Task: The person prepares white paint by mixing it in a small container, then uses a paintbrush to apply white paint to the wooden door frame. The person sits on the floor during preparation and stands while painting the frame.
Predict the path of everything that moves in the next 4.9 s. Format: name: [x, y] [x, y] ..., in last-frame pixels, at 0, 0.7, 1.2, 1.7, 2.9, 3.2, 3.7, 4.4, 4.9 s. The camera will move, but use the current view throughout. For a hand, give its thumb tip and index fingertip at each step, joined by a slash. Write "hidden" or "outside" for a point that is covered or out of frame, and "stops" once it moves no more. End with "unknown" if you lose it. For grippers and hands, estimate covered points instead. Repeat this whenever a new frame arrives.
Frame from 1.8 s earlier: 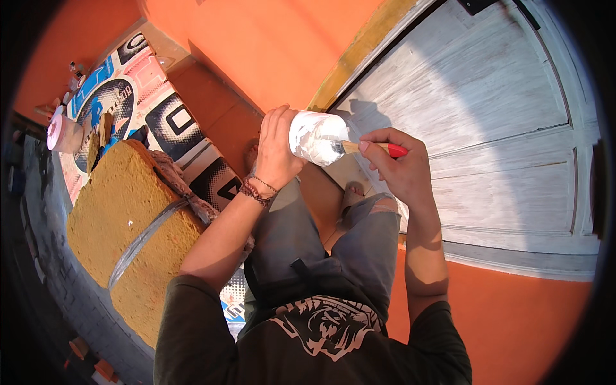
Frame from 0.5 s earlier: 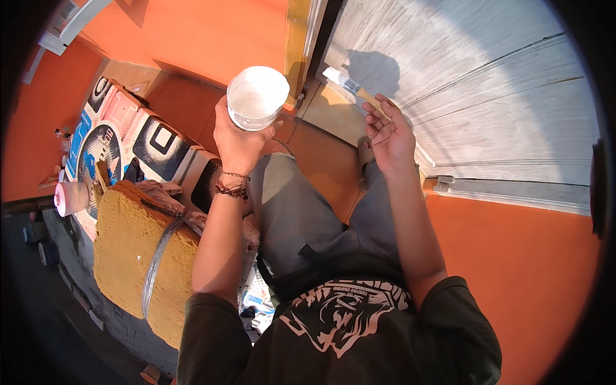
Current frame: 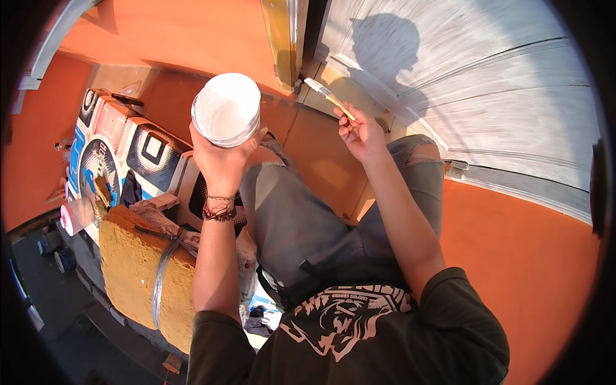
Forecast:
small white paint container: [226, 110] [231, 123] [228, 133] [226, 140] [222, 148] [222, 141] [221, 146] [216, 151] [217, 152]
wooden paintbrush with red tip: [332, 99] [308, 72] [309, 86] [312, 87] [310, 78] [303, 72] [303, 90] stops
left hand: [263, 130]/[216, 104] [272, 146]/[215, 113] [266, 154]/[206, 122] [267, 162]/[217, 132] [262, 158]/[224, 136] [270, 150]/[225, 126] [260, 157]/[229, 136] [258, 159]/[227, 144] [260, 157]/[226, 142]
right hand: [350, 104]/[342, 103] [309, 88]/[312, 77] [311, 99]/[314, 90] [309, 100]/[315, 91] [306, 94]/[313, 84] [306, 89]/[310, 78] [304, 102]/[309, 94] [303, 99]/[308, 93] [306, 104]/[311, 95]

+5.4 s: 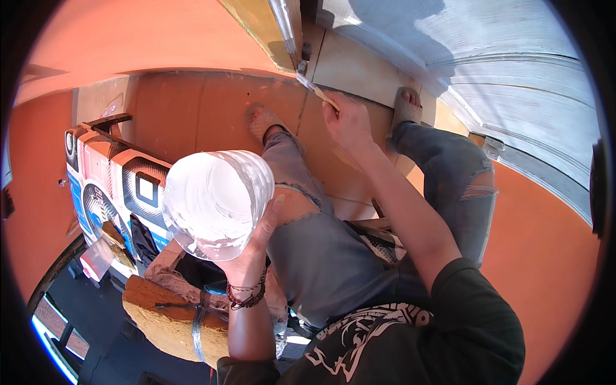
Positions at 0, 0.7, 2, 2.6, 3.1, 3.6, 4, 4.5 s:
wooden paintbrush with red tip: [319, 92] [318, 75] [318, 89] [310, 72] [307, 65] [304, 63] [324, 92] [306, 72]
left hand: [273, 205]/[219, 180] [276, 199]/[212, 173] [275, 201]/[212, 177] [274, 198]/[212, 173] [270, 199]/[207, 174] [272, 198]/[208, 173] [273, 196]/[202, 168] [274, 198]/[209, 174]
right hand: [325, 102]/[326, 93] [323, 81]/[320, 76] [323, 98]/[325, 87] [317, 88]/[319, 76] [313, 81]/[317, 70] [310, 76]/[312, 63] [330, 103]/[332, 92] [313, 81]/[311, 81]

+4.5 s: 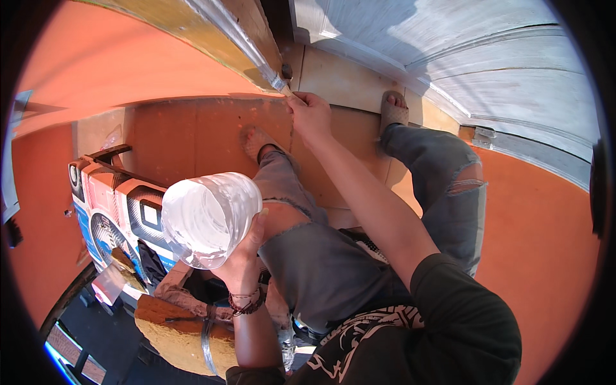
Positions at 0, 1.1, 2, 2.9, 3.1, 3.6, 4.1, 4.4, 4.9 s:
small white paint container: [211, 218] [211, 218] [210, 219] [200, 203] [190, 186] [186, 170] [178, 176] [159, 190] [173, 171]
wooden paintbrush with red tip: [287, 91] [290, 96] [297, 105] [402, 124] [471, 172] [465, 215] [438, 237] [344, 201] [329, 214]
left hand: [262, 212]/[204, 197] [261, 213]/[197, 198] [258, 215]/[197, 201] [259, 217]/[179, 196] [244, 192]/[166, 185] [238, 186]/[169, 175] [235, 192]/[159, 178] [211, 198]/[141, 194] [218, 180]/[151, 179]
right hand: [294, 99]/[293, 99] [295, 100]/[294, 105] [299, 107]/[300, 112] [383, 136]/[374, 137] [459, 191]/[457, 191] [448, 234]/[459, 229] [416, 253]/[426, 250] [327, 232]/[337, 215] [322, 233]/[330, 221]

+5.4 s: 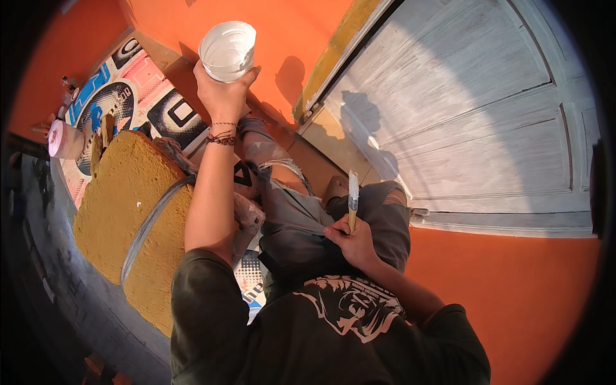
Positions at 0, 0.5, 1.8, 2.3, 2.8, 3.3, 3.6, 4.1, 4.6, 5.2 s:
small white paint container: [228, 51] [205, 48] [269, 65] [276, 66] [372, 134] [403, 160] [387, 143] [295, 111] [292, 119] [312, 147]
wooden paintbrush with red tip: [352, 207] [413, 219] [346, 183] [360, 176] [425, 134] [449, 145] [432, 124] [320, 75] [311, 84] [330, 121]
left hand: [257, 69]/[213, 59] [239, 60]/[192, 57] [284, 84]/[243, 62] [290, 89]/[252, 65] [372, 162]/[351, 113] [399, 203]/[387, 129] [261, 139]/[219, 139] [245, 165]/[210, 163] [246, 159]/[209, 155] [233, 160]/[200, 154]
right hand: [325, 230]/[343, 233] [400, 224]/[406, 222] [321, 198]/[331, 201] [336, 188]/[338, 184] [374, 162]/[397, 139] [403, 182]/[413, 139] [387, 166]/[395, 127] [310, 133]/[294, 98] [305, 140]/[290, 105] [320, 165]/[314, 132]

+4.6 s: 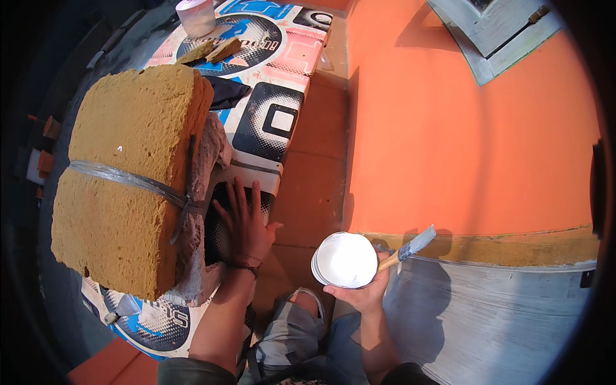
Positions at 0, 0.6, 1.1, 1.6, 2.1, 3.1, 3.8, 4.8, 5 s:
small white paint container: [345, 261] [330, 290] [341, 302] [356, 312] [340, 284] [337, 294] [340, 293] [349, 282] [343, 286]
wooden paintbrush with red tip: [399, 255] [371, 288] [372, 300] [395, 316] [407, 314] [355, 335] [345, 317] [364, 301] [365, 314]
left hand: [277, 224]/[254, 182] [267, 210]/[249, 173] [266, 206]/[254, 177] [333, 337]/[351, 290] [330, 304]/[334, 268] [326, 301]/[336, 278] [331, 297]/[340, 277] [334, 301]/[343, 265] [330, 300]/[338, 269]
right hand: [327, 291]/[360, 246] [315, 309]/[348, 281] [327, 320]/[356, 296] [339, 333]/[369, 300] [394, 321]/[389, 318] [361, 342]/[367, 333] [350, 322]/[353, 314] [366, 309]/[368, 307] [364, 321]/[371, 313]

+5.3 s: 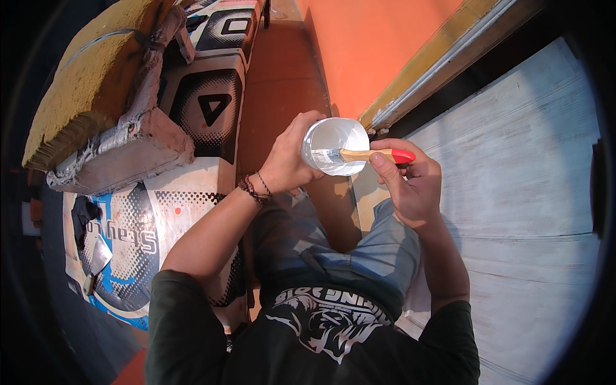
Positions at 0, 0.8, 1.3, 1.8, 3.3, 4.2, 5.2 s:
small white paint container: [336, 146] [330, 136] [328, 142] [328, 144] [304, 114] [303, 113] [299, 113]
wooden paintbrush with red tip: [362, 155] [354, 141] [356, 144] [369, 151] [348, 147] hidden hidden
left hand: [325, 170]/[322, 118] [327, 170]/[319, 115] [318, 165]/[315, 114] [320, 170]/[316, 120] [308, 141]/[281, 98] stops
right hand: [373, 157]/[370, 149] [357, 156]/[360, 143] [378, 134]/[370, 132] [402, 145]/[389, 147] [340, 161]/[343, 154] [328, 145]/[337, 141] [325, 141]/[334, 139]

